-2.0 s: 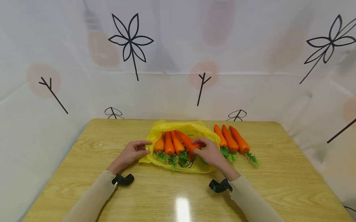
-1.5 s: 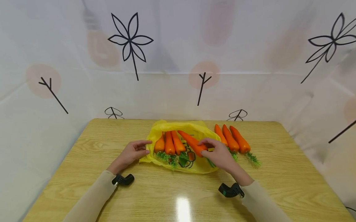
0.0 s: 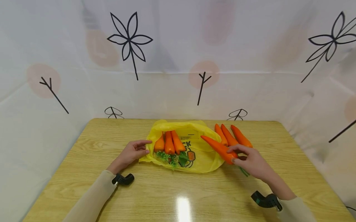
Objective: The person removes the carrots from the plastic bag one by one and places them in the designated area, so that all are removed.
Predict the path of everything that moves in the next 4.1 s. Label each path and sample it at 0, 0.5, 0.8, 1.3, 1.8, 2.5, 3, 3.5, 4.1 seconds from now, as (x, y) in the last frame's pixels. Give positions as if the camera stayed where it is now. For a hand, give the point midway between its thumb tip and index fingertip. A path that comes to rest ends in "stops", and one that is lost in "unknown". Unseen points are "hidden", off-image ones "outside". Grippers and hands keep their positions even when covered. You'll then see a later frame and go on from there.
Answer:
orange carrot with green stalks: (219, 149) (229, 146) (235, 143) (248, 138) (254, 138) (252, 142) stops
right hand: (235, 157) (246, 154) (252, 151) (262, 146) (266, 145) (262, 147) (261, 147) (261, 146) (267, 145)

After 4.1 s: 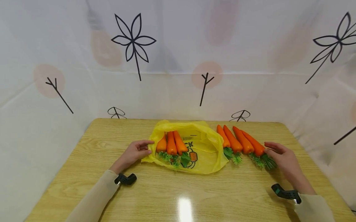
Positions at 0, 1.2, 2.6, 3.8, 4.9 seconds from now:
right hand: (270, 147) (229, 143) (190, 145) (186, 145) (187, 148)

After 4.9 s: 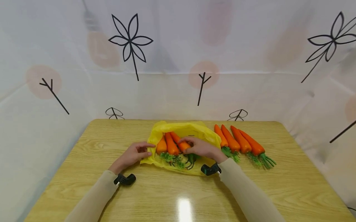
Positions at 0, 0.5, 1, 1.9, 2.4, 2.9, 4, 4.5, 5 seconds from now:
orange carrot with broad leaves: (180, 142) (183, 142) (186, 143) (196, 145) (209, 144) (222, 146) (247, 141) (258, 137) (264, 137)
right hand: (185, 148) (189, 147) (193, 149) (205, 151) (218, 150) (233, 151) (259, 146) (267, 142) (273, 141)

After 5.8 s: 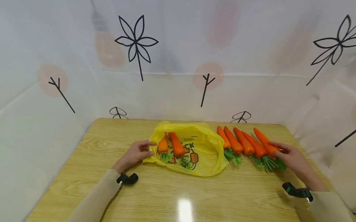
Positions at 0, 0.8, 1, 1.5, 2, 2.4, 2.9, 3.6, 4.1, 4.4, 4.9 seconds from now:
right hand: (275, 147) (274, 149) (274, 149) (278, 147) (272, 145) (259, 144) (238, 148) (212, 151) (199, 147) (193, 147) (184, 147)

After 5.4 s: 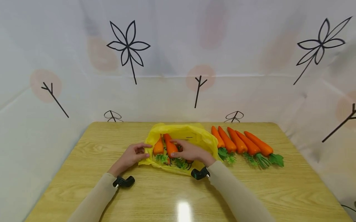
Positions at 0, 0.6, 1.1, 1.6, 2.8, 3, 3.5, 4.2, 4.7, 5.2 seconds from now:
orange carrot with feathery leaves: (171, 146) (171, 146) (172, 145) (174, 145) (183, 145) (189, 145) (208, 148) (248, 146) (269, 140) (275, 142)
right hand: (175, 148) (175, 148) (175, 149) (178, 147) (190, 150) (197, 151) (219, 155) (259, 151) (281, 144) (284, 144)

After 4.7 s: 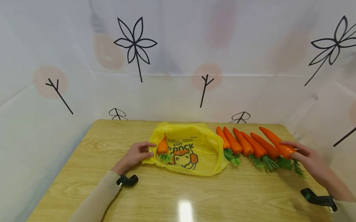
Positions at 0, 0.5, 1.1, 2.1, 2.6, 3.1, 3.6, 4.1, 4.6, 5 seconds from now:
right hand: (290, 147) (293, 147) (287, 150) (290, 149) (283, 143) (260, 140) (229, 145) (204, 144) (188, 144) (180, 144)

